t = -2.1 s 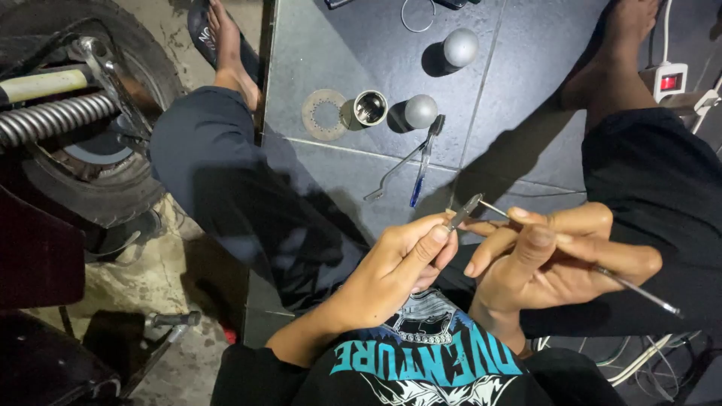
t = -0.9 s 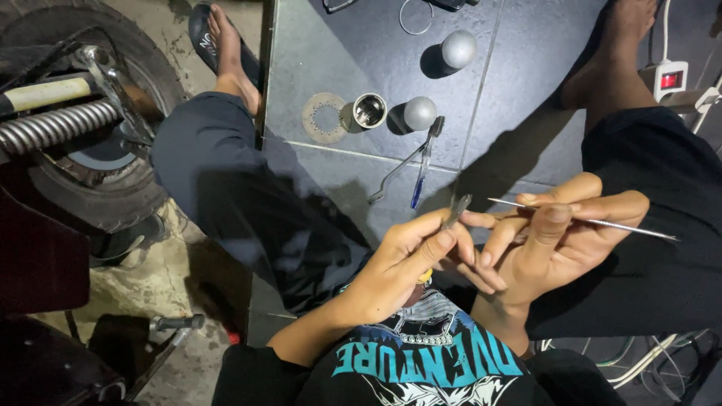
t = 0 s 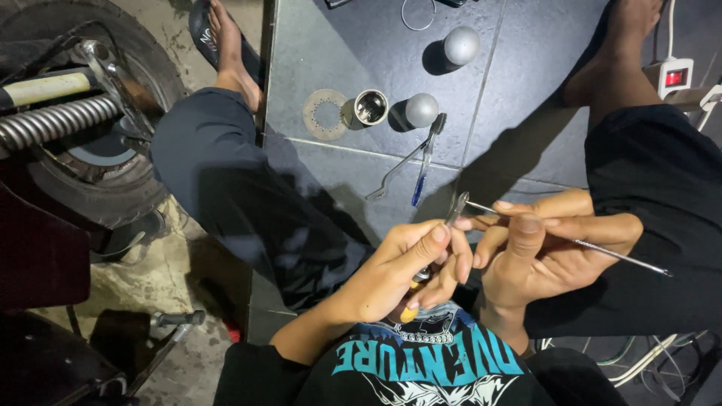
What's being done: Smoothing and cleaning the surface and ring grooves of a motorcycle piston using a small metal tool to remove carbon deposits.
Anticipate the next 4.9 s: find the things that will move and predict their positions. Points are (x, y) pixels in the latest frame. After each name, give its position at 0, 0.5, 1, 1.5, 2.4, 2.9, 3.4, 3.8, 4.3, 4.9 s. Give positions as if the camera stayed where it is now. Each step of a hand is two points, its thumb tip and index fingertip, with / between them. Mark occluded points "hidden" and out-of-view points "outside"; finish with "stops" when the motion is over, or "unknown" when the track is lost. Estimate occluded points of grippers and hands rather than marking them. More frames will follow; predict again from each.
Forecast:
left hand: (444, 228)/(460, 274) (443, 226)/(457, 279) (446, 227)/(460, 276) (439, 225)/(454, 270) (442, 225)/(456, 277) (448, 232)/(458, 281) (443, 230)/(455, 281) (438, 225)/(450, 278) (437, 229)/(446, 281) (437, 230)/(452, 282)
right hand: (534, 213)/(568, 217) (542, 206)/(572, 220) (543, 206)/(572, 219) (531, 200)/(560, 212) (535, 213)/(554, 212) (549, 212)/(567, 223) (542, 209)/(571, 212) (537, 208)/(564, 216) (536, 209)/(559, 217) (535, 218)/(562, 225)

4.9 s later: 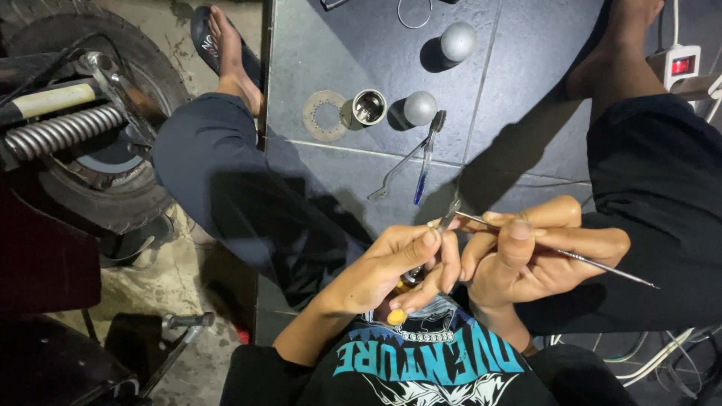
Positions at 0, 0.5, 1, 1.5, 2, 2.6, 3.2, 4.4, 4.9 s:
thin metal pick: (557, 250) (560, 254) (562, 254) (560, 254) (562, 254) (577, 258) (582, 270) (596, 283) (592, 287)
screwdriver with yellow and brown handle: (423, 258) (424, 260) (425, 260) (425, 260) (428, 260) (436, 266) (437, 269) (434, 255) (429, 251)
left hand: (429, 232)/(446, 284) (436, 235)/(447, 283) (439, 238)/(450, 284) (437, 237)/(449, 280) (439, 235)/(451, 282) (447, 246)/(464, 287) (449, 245)/(464, 292) (467, 264)/(472, 250) (463, 252)/(470, 227)
right hand: (528, 219)/(556, 225) (532, 217)/(550, 226) (536, 217)/(557, 228) (533, 219)/(560, 228) (534, 217)/(560, 228) (552, 258)/(582, 249) (564, 269)/(585, 255) (604, 294)/(541, 246) (594, 298)/(586, 273)

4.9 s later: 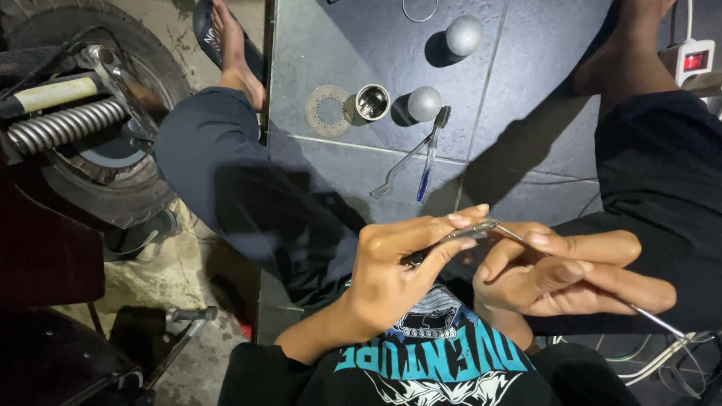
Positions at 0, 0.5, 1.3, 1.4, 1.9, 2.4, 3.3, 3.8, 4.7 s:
thin metal pick: (600, 285) (594, 295) (592, 304) (594, 298) (602, 275) (590, 266) (577, 265) (593, 225) (610, 164)
screwdriver with yellow and brown handle: (433, 248) (426, 237) (430, 236) (432, 238) (442, 248) (439, 245) (438, 240) (404, 180) (349, 50)
left hand: (468, 249)/(474, 225) (456, 221)/(469, 199) (458, 221)/(473, 200) (465, 229)/(479, 205) (479, 254)/(488, 220) (470, 246)/(489, 215) (460, 237)/(486, 220) (419, 179)/(431, 183) (362, 40)/(366, 28)
right hand: (602, 297)/(594, 271) (562, 267)/(587, 277) (566, 286)/(580, 285) (578, 289)/(601, 291) (579, 278)/(604, 272) (557, 266)/(610, 263) (548, 245)/(579, 250) (575, 205)/(593, 208) (620, 160)/(619, 153)

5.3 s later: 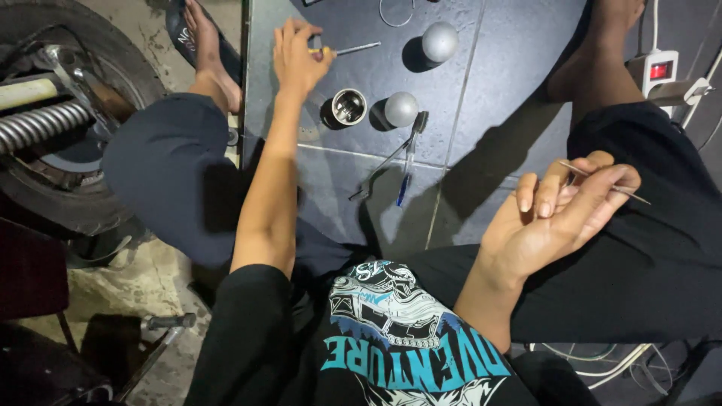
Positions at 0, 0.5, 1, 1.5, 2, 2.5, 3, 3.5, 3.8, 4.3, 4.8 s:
thin metal pick: (605, 183) (589, 184) (580, 228) (545, 265) (535, 271) (534, 289) (524, 293) (526, 283) (537, 286) stops
screwdriver with yellow and brown handle: (334, 53) (345, 24) (471, 154) (430, 174) (427, 183) (420, 194) (417, 194) (418, 201) (422, 190) (429, 190) (429, 190)
left hand: (328, 54)/(319, 32) (349, 33)/(350, 32) (476, 218)/(467, 160) (452, 215)/(467, 162) (446, 218)/(466, 180) (450, 225)/(454, 185) (447, 230)/(455, 190) (441, 234)/(449, 188) (444, 229)/(460, 190) (450, 230)/(464, 191) (452, 232)/(466, 192)
right hand: (616, 177)/(609, 173) (592, 180)/(593, 177) (560, 225)/(584, 211) (520, 245)/(551, 240) (509, 263)/(545, 255) (500, 259)/(563, 276) (479, 277)/(532, 276) (491, 248)/(538, 258) (508, 273)/(547, 265) (505, 269)/(546, 268) (503, 267)/(546, 269)

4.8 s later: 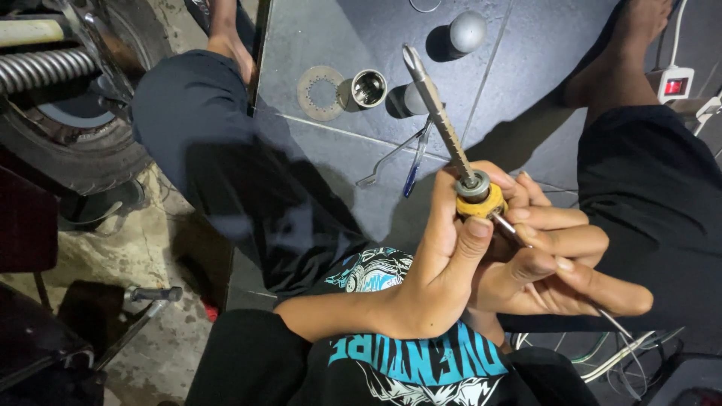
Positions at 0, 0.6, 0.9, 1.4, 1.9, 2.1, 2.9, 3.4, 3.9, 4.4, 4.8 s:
thin metal pick: (570, 281) (564, 284) (567, 288) (592, 254) (599, 224) (598, 228) (582, 231) (596, 180) (571, 167) (573, 164) (567, 163)
screwdriver with yellow and brown handle: (467, 175) (462, 172) (461, 176) (505, 176) (522, 154) (514, 155) (508, 164) (395, 14) (364, 40) (377, 39) (377, 39)
left hand: (489, 220)/(505, 180) (486, 215)/(501, 180) (485, 218)/(500, 180) (516, 232)/(520, 176) (518, 223)/(506, 138) (507, 223)/(462, 149) (508, 244)/(509, 200) (331, 40)/(317, 32) (345, 73)/(331, 58) (316, 59)/(310, 47) (393, 84)/(349, 51)
right hand: (539, 260)/(581, 266) (531, 260)/(570, 268) (539, 258)/(578, 267) (574, 247)/(593, 240) (601, 218)/(600, 215) (599, 222)/(603, 217) (570, 210)/(586, 215) (595, 165)/(599, 171) (567, 150)/(575, 156) (571, 148)/(577, 155) (561, 146)/(572, 155)

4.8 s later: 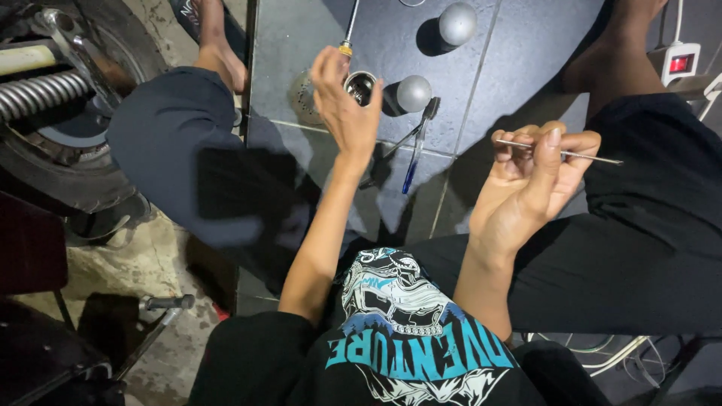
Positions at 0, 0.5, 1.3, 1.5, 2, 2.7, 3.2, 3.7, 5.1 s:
thin metal pick: (558, 152) (557, 147) (601, 198) (603, 272) (602, 288) (594, 287) (593, 311) (593, 309) (584, 301)
grey metal piston: (414, 94) (414, 94) (472, 168) (461, 201) (471, 208) (471, 207) (469, 210) (461, 211) (457, 214)
left hand: (383, 82)/(335, 53) (416, 115)/(405, 68) (492, 214)/(481, 127) (476, 246)/(488, 158) (497, 253)/(507, 174) (501, 255)/(507, 174) (508, 256)/(504, 180) (504, 252)/(498, 184) (493, 254)/(496, 188)
right hand: (550, 136)/(563, 144) (545, 132)/(557, 140) (589, 178)/(607, 187) (567, 275)/(622, 258) (568, 269)/(616, 268) (559, 264)/(610, 268) (565, 268)/(618, 287) (563, 270)/(613, 283) (552, 266)/(597, 281)

